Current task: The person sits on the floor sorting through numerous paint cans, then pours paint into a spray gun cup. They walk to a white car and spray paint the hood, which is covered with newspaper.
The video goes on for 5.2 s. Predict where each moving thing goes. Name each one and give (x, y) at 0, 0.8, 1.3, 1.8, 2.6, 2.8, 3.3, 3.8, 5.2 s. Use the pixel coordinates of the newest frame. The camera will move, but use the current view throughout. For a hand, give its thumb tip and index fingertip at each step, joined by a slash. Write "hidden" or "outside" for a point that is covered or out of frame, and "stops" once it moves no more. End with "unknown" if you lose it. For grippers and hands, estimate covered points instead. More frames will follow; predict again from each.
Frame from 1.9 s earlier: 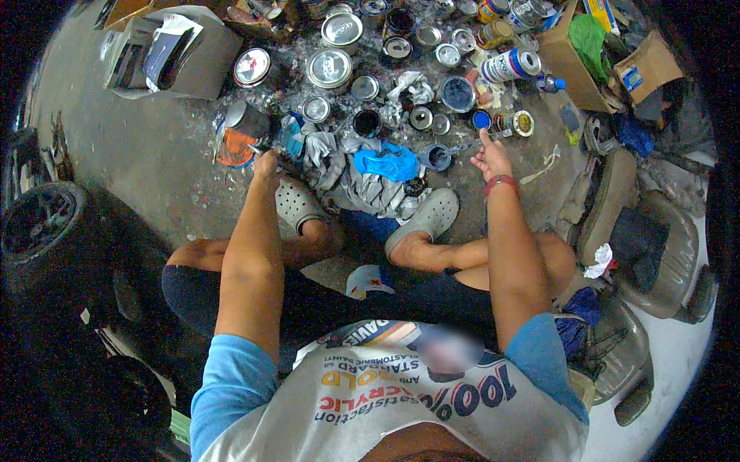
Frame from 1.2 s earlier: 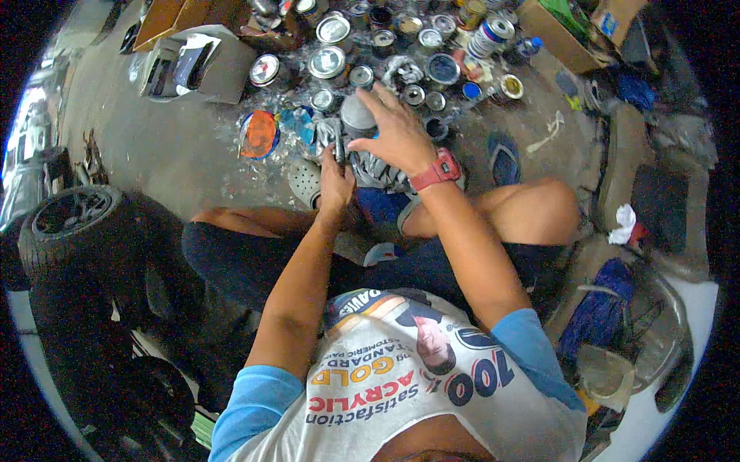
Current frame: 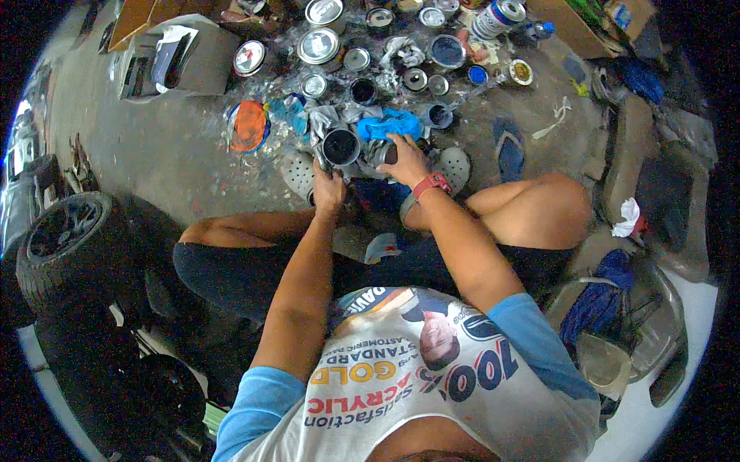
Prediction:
spray gun with grey metal cup: (335, 151) (364, 155) (375, 159) (354, 135) (288, 130) (286, 130) (276, 127) (264, 133) (267, 154)
round grey spray cup lid: (384, 154) hidden hidden hidden (396, 164) (396, 164) hidden hidden hidden
small paint-stained rag: hidden hidden hidden (382, 129) (415, 128) (400, 132) (376, 122) (364, 116) (340, 120)
left hand: (335, 170)/(317, 155) (354, 175)/(338, 149) (357, 178)/(348, 147) (348, 161)/(336, 154) (290, 141)/(304, 156) (288, 140)/(298, 157) (276, 139)/(289, 156) (265, 145)/(274, 161) (272, 156)/(289, 144)
right hand: (380, 167)/(389, 132) (381, 168)/(378, 169) (395, 175)/(392, 173) (378, 132)/(383, 118) (409, 138)/(406, 123) (395, 137)/(396, 121) (369, 134)/(367, 115) (360, 128)/(355, 106) (335, 137)/(332, 120)

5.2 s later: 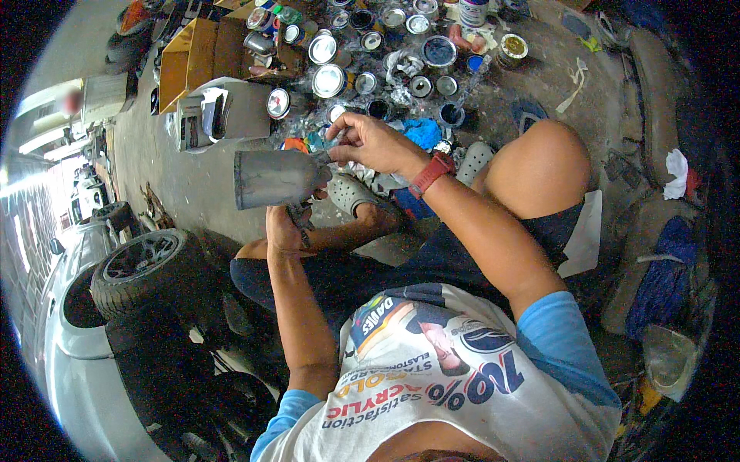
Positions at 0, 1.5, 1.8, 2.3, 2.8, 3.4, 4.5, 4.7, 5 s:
spray gun with grey metal cup: (284, 180) (294, 175) (298, 179) (298, 180) (304, 179) (297, 181) (317, 173) stops
small paint-stained rag: (333, 142) (344, 146) (349, 147) (349, 147) (354, 150) (346, 149) (365, 148) stops
left hand: (285, 181)/(304, 170) (293, 181)/(311, 180) (291, 182)/(311, 175) (292, 184)/(310, 177) (297, 183)/(312, 179) (300, 182)/(314, 175) (317, 192)/(326, 186) (314, 184)/(324, 182) (313, 184)/(322, 181)
right hand: (330, 157)/(328, 144) (339, 157)/(338, 153) (340, 164)/(339, 151) (339, 161)/(339, 152) (338, 165)/(339, 154) (338, 160)/(340, 151) (352, 144)/(353, 123) stops

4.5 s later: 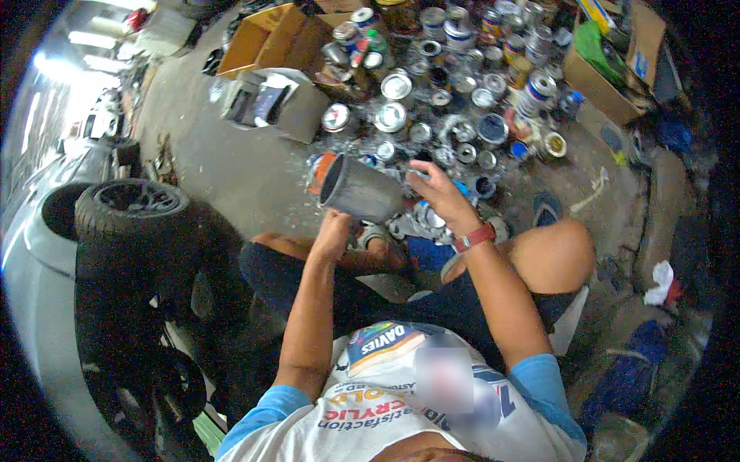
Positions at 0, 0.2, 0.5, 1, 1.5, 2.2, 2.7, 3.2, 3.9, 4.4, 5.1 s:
spray gun with grey metal cup: (361, 193) (363, 192) (362, 191) (358, 192) (373, 222) (387, 231) (391, 233) (389, 233) (388, 223) (389, 56) (395, 24)
left hand: (354, 210)/(363, 208) (355, 201)/(363, 204) (354, 202)/(361, 202) (350, 197)/(359, 203) (361, 220)/(362, 208) (382, 229)/(378, 202) (386, 227)/(383, 200) (385, 230)/(380, 201) (378, 215)/(378, 202) (379, 83)/(380, 80) (394, 41)/(375, 14)
right hand: (406, 181)/(409, 163) (408, 178)/(413, 157) (405, 180)/(410, 160) (410, 172)/(405, 176) (413, 178)/(411, 193) (405, 184)/(406, 205) (421, 166)/(416, 193) (407, 184)/(412, 206) (410, 175)/(402, 190) (439, 148)/(427, 165) (425, 145)/(418, 153)

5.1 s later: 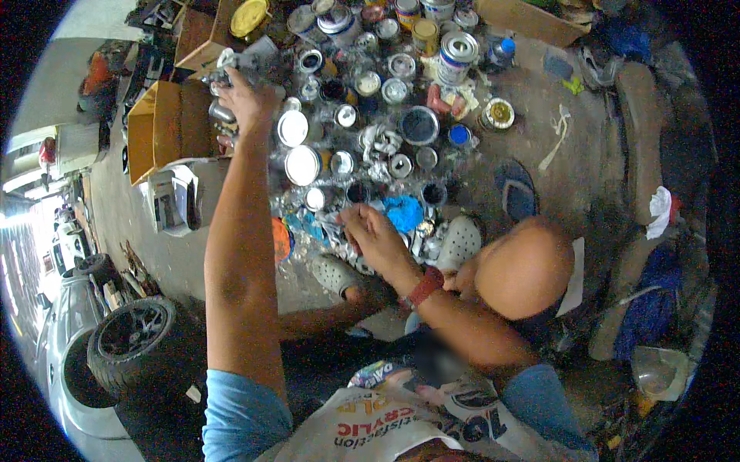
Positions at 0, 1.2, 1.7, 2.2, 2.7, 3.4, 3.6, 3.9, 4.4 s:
spray gun with grey metal cup: (254, 65) (348, 228) (362, 228) (384, 228) (386, 223) (381, 241) (380, 244) hidden hidden
blue strainer cloth: (402, 213) (402, 213) (398, 213) (400, 197) (410, 207) (392, 236) (384, 240) (389, 245) (389, 250)
left hand: (264, 85)/(229, 67) (349, 242)/(355, 248) (357, 243)/(354, 249) (378, 242)/(367, 246) (384, 238)/(365, 240) (387, 229)/(379, 222) (381, 237)/(366, 221) (377, 250)/(369, 225) (376, 245)/(361, 238)
right hand: (343, 214)/(341, 220) (406, 218)/(412, 208) (409, 230)/(410, 213) (418, 190)/(413, 178) (417, 199)/(407, 185) (394, 282)/(390, 277) (399, 280)/(397, 270) (409, 225)/(407, 212) (410, 232)/(415, 228)

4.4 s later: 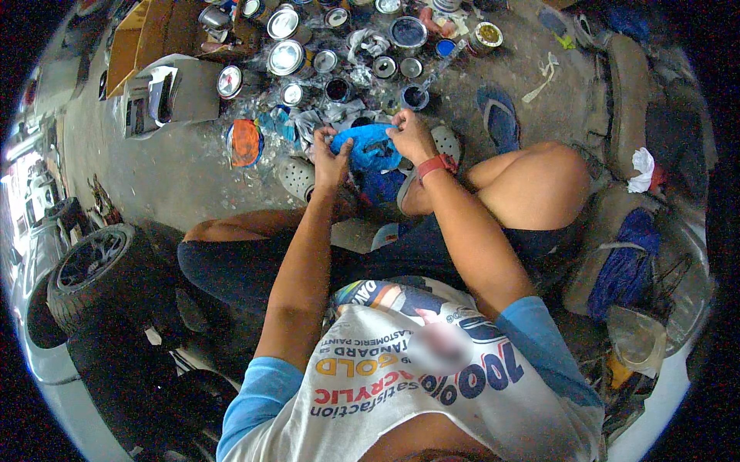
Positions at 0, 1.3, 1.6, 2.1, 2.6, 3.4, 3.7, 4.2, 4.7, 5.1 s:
blue strainer cloth: (365, 147) (358, 144) (355, 143) (341, 136) (342, 139) (343, 140) (344, 138) (340, 130) (336, 122) (335, 120)
paint stirring stick: (439, 69) (439, 69) (439, 69) (437, 66) (424, 77) hidden hidden hidden hidden hidden
open red and gold can with yellowish rim: (486, 37) (486, 37) (486, 37) (486, 37) (486, 37) (492, 38) (497, 48) (471, 74) (452, 91) (445, 87)
left hand: (352, 139)/(337, 131) (350, 147)/(343, 121) (361, 152)/(337, 124) (355, 152)/(334, 126) (352, 153)/(338, 136) (354, 156)/(339, 138) (353, 152)/(337, 135) (353, 141)/(332, 127) stops
right hand: (390, 130)/(395, 126) (376, 156)/(372, 135) (379, 147)/(378, 131) (432, 70)/(441, 78) (424, 75)/(438, 86) (479, 48)/(511, 33) (480, 50)/(514, 47) (458, 70)/(492, 59) (431, 93)/(454, 72) (423, 92)/(446, 78)

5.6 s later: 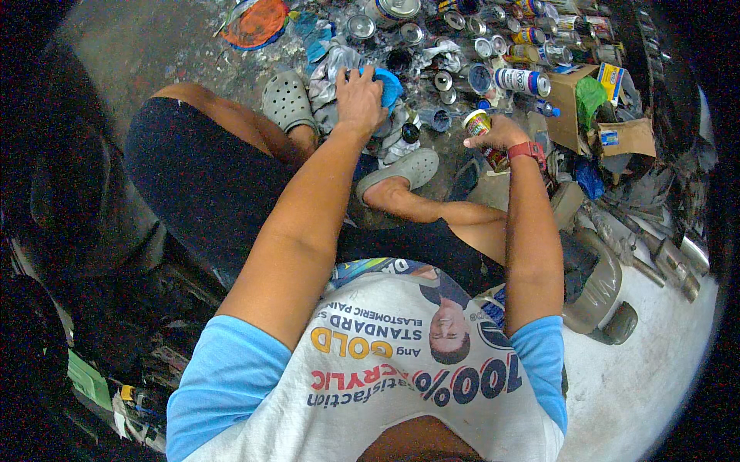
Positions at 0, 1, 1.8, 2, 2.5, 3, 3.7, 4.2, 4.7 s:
right hand: (468, 145)/(486, 134) (476, 149)/(489, 134) (476, 153)/(491, 132) (478, 154)/(493, 131) (479, 152)/(497, 129) (479, 152)/(498, 131) (478, 151)/(494, 130) (479, 143)/(498, 116) (478, 141)/(497, 102)

